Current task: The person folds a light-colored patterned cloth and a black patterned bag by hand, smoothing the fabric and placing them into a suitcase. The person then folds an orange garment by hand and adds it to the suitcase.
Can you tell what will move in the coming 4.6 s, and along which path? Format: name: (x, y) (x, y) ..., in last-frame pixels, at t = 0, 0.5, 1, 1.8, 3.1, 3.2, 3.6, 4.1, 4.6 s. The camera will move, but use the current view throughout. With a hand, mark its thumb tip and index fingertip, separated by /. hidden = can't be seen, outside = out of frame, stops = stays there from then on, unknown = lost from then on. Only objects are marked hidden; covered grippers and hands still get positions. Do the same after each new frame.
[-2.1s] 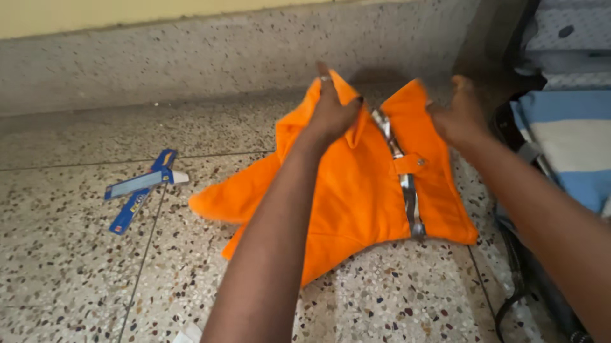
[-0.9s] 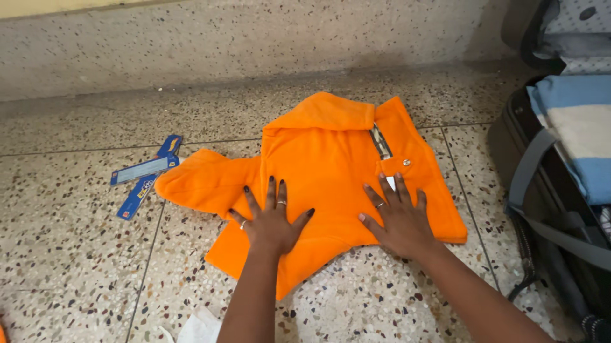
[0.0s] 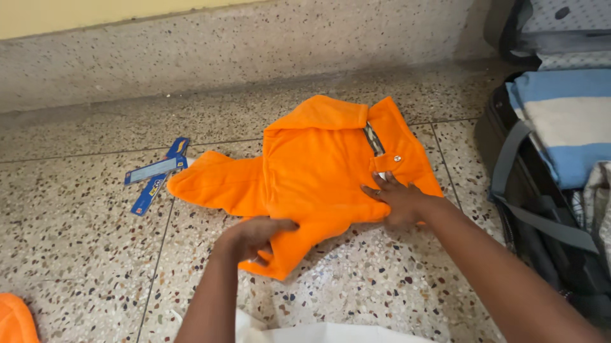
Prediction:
orange hooded fleece jacket: (317, 183) (316, 163) (315, 163) (321, 185) (323, 186) (323, 184) (324, 184) (318, 182) (320, 182)
left hand: (296, 226)/(291, 226) (270, 158)/(279, 157) (296, 185)/(275, 168) (291, 201)/(276, 195) (288, 217)/(292, 188) (287, 218)/(293, 187) (300, 199)/(290, 207) (292, 163)/(271, 154) (286, 148)/(288, 156)
right hand: (386, 227)/(364, 187) (394, 156)/(400, 139) (393, 163)/(406, 145) (367, 181)/(374, 160) (389, 160)/(381, 153) (388, 161)/(377, 155) (389, 180)/(380, 169) (386, 154)/(382, 131) (395, 149)/(387, 141)

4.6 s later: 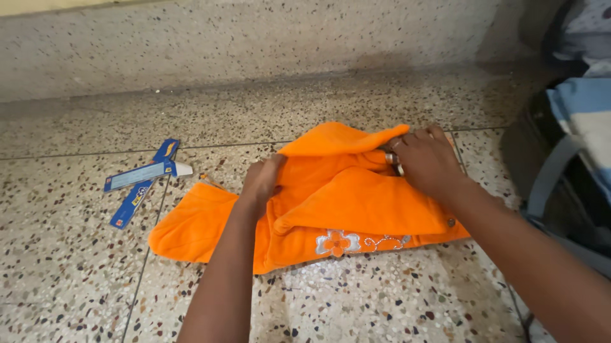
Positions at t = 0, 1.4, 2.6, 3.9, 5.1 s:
orange hooded fleece jacket: (320, 202) (327, 206) (329, 219) (327, 227) (320, 233)
left hand: (280, 158)/(283, 165) (288, 197)/(294, 200) (349, 202)/(301, 159) (343, 220)/(319, 189) (333, 222)/(314, 191)
right hand: (405, 161)/(397, 151) (380, 127)/(378, 146) (420, 140)/(392, 155) (410, 203)/(417, 182) (326, 213)/(325, 187)

